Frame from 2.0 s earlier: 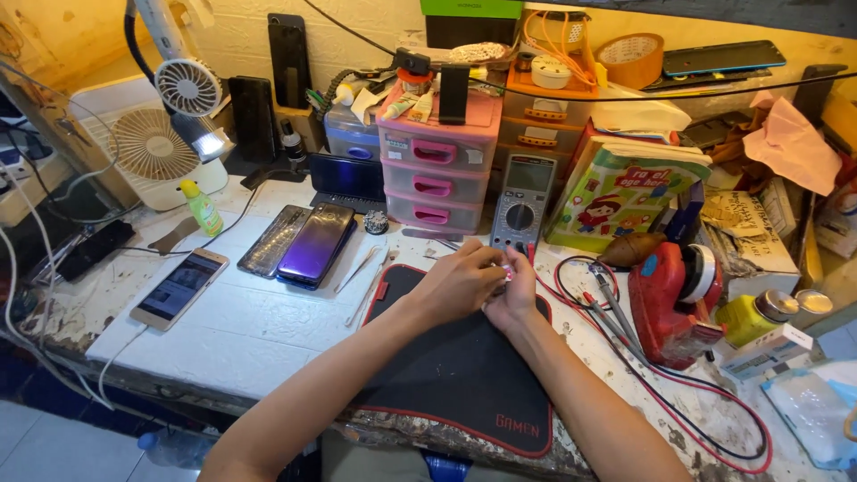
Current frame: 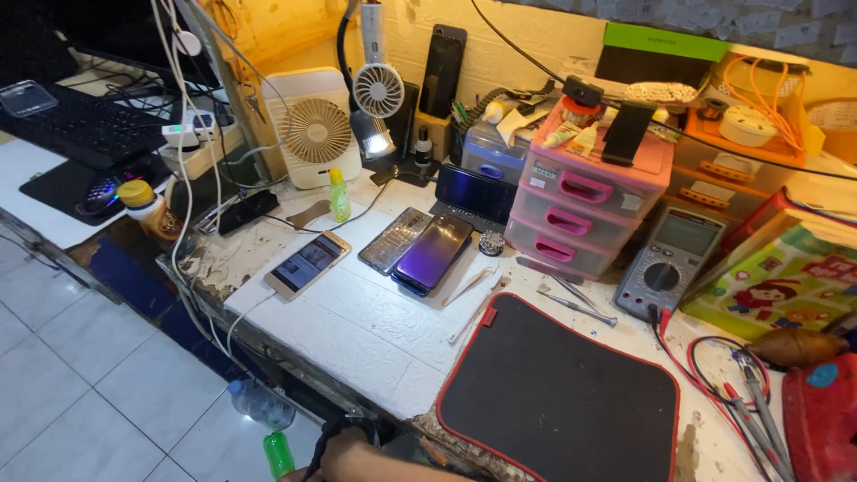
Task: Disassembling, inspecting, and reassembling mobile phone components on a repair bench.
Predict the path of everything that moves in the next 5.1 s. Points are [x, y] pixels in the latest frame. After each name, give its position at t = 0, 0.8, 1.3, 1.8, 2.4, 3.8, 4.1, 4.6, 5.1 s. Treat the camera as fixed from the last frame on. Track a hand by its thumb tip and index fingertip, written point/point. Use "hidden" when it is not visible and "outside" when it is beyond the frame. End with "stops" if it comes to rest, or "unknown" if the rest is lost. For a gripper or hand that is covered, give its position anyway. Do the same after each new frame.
dark metal tweezers: [573, 291] [573, 291] [573, 291] [573, 291] [573, 291] [573, 291] [576, 268] [578, 271] [556, 270]
small silver screwdriver: [578, 309] [578, 309] [578, 309] [578, 309] [578, 309] [580, 301] [580, 293] [586, 287] [584, 286]

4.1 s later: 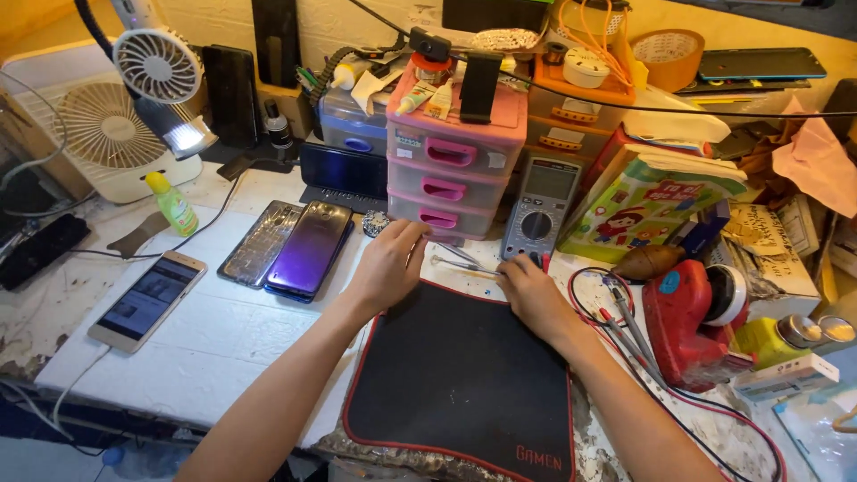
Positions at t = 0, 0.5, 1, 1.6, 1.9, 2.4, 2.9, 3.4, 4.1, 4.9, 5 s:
dark metal tweezers: [455, 250] [457, 255] [444, 247] [447, 243] [439, 240] stops
small silver screwdriver: [469, 266] [471, 265] [472, 262] [472, 259] [463, 256] [439, 252] [445, 250] [445, 254] [439, 251] stops
shiny silver tweezers: [354, 285] [354, 285] hidden hidden hidden [393, 269] [421, 252] [435, 248] stops
thin metal pry tool: [355, 335] [355, 335] [355, 335] [355, 335] [355, 335] [355, 335] hidden hidden hidden [410, 238] [414, 235]
left hand: [421, 242]/[430, 236] [453, 254]/[457, 251] [420, 248]/[427, 245] [426, 244]/[433, 234] [414, 240]/[421, 234] [382, 300]/[375, 284] [405, 277]/[395, 273] [422, 254]/[425, 248] [363, 269]/[363, 270] [380, 248]/[390, 236] [386, 244]/[392, 236]
right hand: [500, 278]/[497, 272] [475, 285]/[469, 282] [460, 263]/[464, 261] [503, 260]/[499, 260] [493, 261]/[489, 261] [468, 264]/[463, 261] [464, 250]/[456, 246] [465, 255]/[460, 253] [472, 248]/[468, 242] [464, 255]/[468, 255] [460, 256]/[465, 255]

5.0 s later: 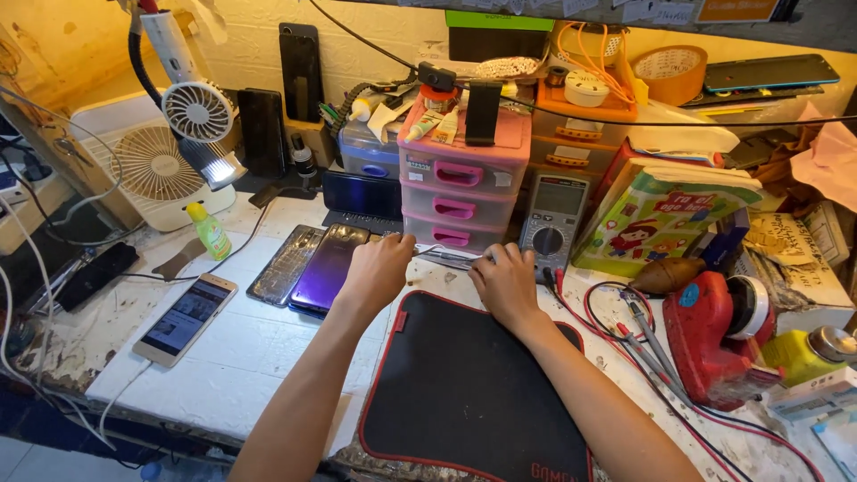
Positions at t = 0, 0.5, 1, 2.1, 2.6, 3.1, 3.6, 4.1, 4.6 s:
thin metal pry tool: [426, 252] [459, 261] [443, 266] stops
left hand: [400, 261]/[405, 253] [428, 257]/[437, 254] [423, 250]/[426, 250] [402, 295]/[399, 300] [414, 294]/[401, 309] [408, 295]/[399, 305] [410, 298]/[399, 310] [434, 293]/[433, 289] [581, 441]/[560, 370]
right hand: [472, 271]/[477, 270] [491, 266]/[485, 254] [491, 268]/[485, 245] [405, 364]/[409, 377] [390, 400]/[398, 414] [340, 441]/[343, 445] [397, 441]/[375, 396] [575, 462]/[592, 417] [577, 346]/[546, 338]

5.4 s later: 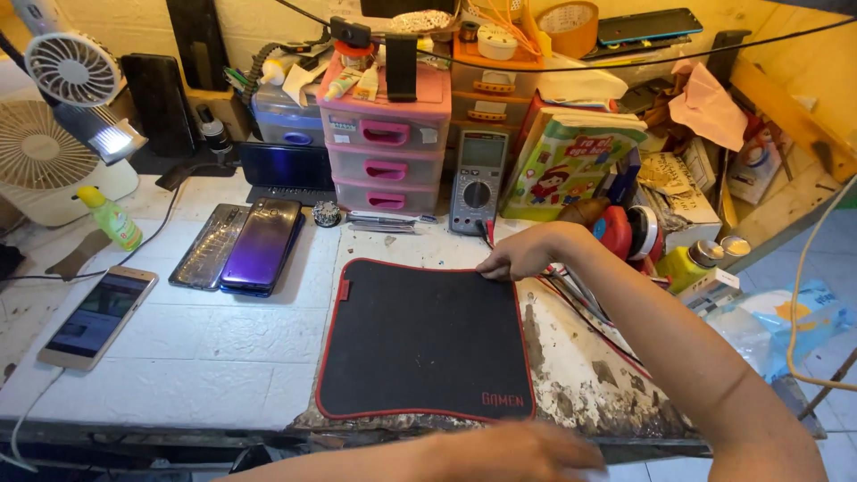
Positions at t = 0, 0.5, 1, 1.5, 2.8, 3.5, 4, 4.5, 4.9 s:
right hand: [515, 268]/[475, 268] [491, 269]/[479, 262] [445, 266]/[442, 263] outside [356, 315]/[378, 320] stops

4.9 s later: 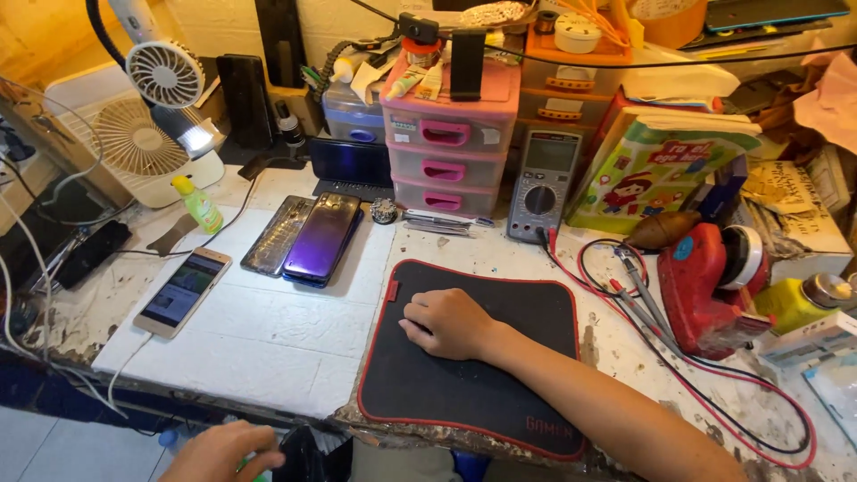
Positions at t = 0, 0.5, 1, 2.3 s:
left hand: [284, 452]/[265, 457] [399, 400]/[401, 391] [448, 366]/[455, 334] [495, 325]/[490, 269]
right hand: [404, 325]/[422, 328] [432, 357]/[416, 312] [501, 439]/[486, 372] [493, 263]/[481, 211]

